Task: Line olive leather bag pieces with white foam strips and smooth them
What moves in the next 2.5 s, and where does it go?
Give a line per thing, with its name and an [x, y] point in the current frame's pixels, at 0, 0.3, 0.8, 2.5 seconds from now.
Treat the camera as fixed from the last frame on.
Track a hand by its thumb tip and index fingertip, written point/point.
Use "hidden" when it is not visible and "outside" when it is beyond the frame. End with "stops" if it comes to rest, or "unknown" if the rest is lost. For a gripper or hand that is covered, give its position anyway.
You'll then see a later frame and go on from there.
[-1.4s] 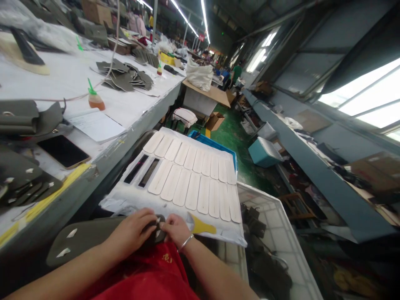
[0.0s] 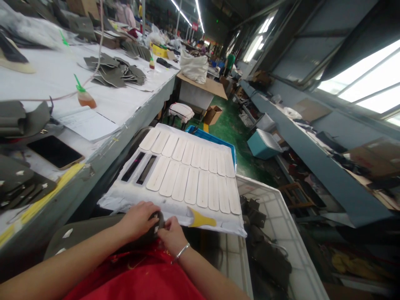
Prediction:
olive leather bag with metal feet: [100, 230] [107, 229] [128, 221] [103, 235]
yellow plastic scraper: [201, 220] [201, 220] [201, 220] [175, 193]
left hand: [158, 214]/[161, 210] [187, 213]/[186, 213] [194, 214]/[197, 208] [153, 243]/[161, 227]
right hand: [159, 232]/[166, 224] [160, 235]/[163, 224] [185, 222]/[184, 224] [164, 188]/[160, 195]

